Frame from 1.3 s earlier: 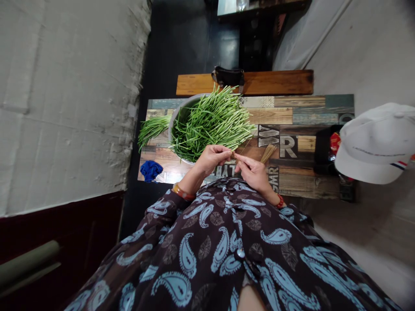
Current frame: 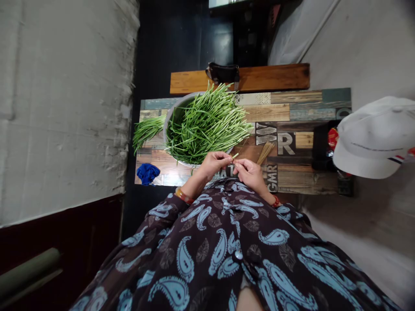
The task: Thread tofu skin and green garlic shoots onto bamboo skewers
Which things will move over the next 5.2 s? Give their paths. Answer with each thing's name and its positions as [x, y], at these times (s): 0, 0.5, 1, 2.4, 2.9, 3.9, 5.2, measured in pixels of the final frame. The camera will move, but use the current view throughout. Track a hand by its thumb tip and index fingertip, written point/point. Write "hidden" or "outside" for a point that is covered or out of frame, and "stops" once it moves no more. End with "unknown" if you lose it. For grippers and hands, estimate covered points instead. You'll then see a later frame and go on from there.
thin bamboo skewer: [235, 162] [235, 154] [236, 153] [238, 152] [237, 152] [238, 153] [240, 155]
green garlic shoot: hidden hidden [221, 144] [229, 146] [229, 146] [232, 147] [233, 149]
left hand: [235, 159]/[233, 163] [227, 149]/[228, 148] [225, 148]/[225, 149] [237, 148]/[236, 147] [236, 147]/[233, 149] [238, 156]/[236, 152] [237, 149]/[237, 154]
right hand: [236, 164]/[232, 166] [238, 159]/[235, 160] [239, 157]/[236, 158] [241, 158]/[235, 156] [240, 157]/[234, 156] [240, 155]/[237, 157] [242, 157]/[239, 161]

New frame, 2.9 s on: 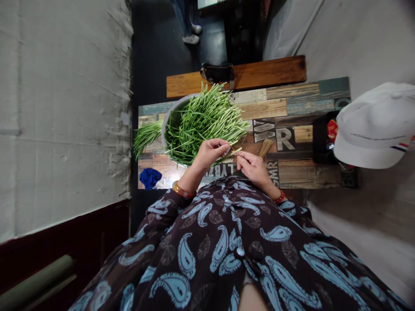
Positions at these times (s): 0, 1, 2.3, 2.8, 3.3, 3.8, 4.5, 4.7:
green garlic shoot: [224, 146] [228, 147] [229, 149] [232, 151] [232, 151] [232, 152] hidden hidden
left hand: [232, 147]/[230, 149] [235, 155]/[233, 152] [233, 149]/[234, 153] [234, 154]/[235, 153] stops
right hand: [236, 157]/[231, 155] [237, 154]/[235, 157] [238, 156]/[236, 161] [237, 157]/[234, 162] [236, 158]/[234, 164] [235, 158]/[233, 163] [235, 156]/[235, 161] [235, 157]/[235, 160]

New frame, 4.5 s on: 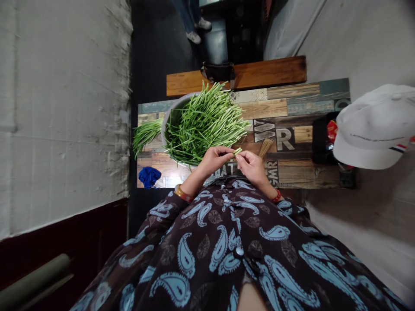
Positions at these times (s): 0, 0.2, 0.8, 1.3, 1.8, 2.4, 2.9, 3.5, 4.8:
left hand: [235, 156]/[237, 155] [235, 156]/[236, 155] [234, 156]/[235, 157] [233, 154]/[233, 155] [234, 154]/[234, 154] [235, 157]/[234, 157] [223, 144]/[226, 143] [225, 142]/[226, 144] [232, 147]/[231, 148]

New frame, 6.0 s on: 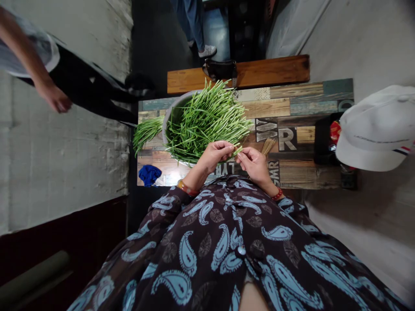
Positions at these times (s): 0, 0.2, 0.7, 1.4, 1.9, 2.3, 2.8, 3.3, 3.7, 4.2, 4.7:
left hand: [236, 148]/[234, 151] [237, 149]/[234, 151] [238, 151]/[234, 154] [237, 150]/[233, 153] [240, 151]/[237, 150] [239, 149]/[238, 150] [235, 144]/[237, 147] [233, 153]/[232, 153] [231, 148]/[229, 157] [237, 150]/[235, 157] [221, 136]/[223, 136]

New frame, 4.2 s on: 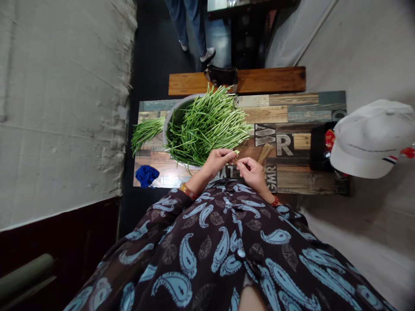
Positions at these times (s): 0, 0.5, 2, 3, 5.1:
thin bamboo skewer: [237, 160] [245, 160] [246, 156] [242, 157] hidden
left hand: [238, 154]/[236, 161] [223, 139]/[224, 140] [229, 145]/[229, 143] [222, 143]/[223, 144] unknown
right hand: [238, 163]/[237, 166] [244, 160]/[242, 159] [245, 157]/[242, 156] [241, 158]/[239, 157] unknown

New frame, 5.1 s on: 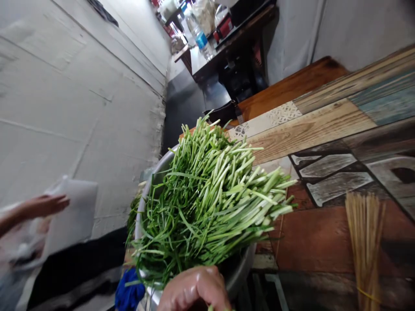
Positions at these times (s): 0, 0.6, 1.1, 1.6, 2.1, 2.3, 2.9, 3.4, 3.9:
thin bamboo skewer: hidden outside outside outside outside outside outside outside [268, 303]

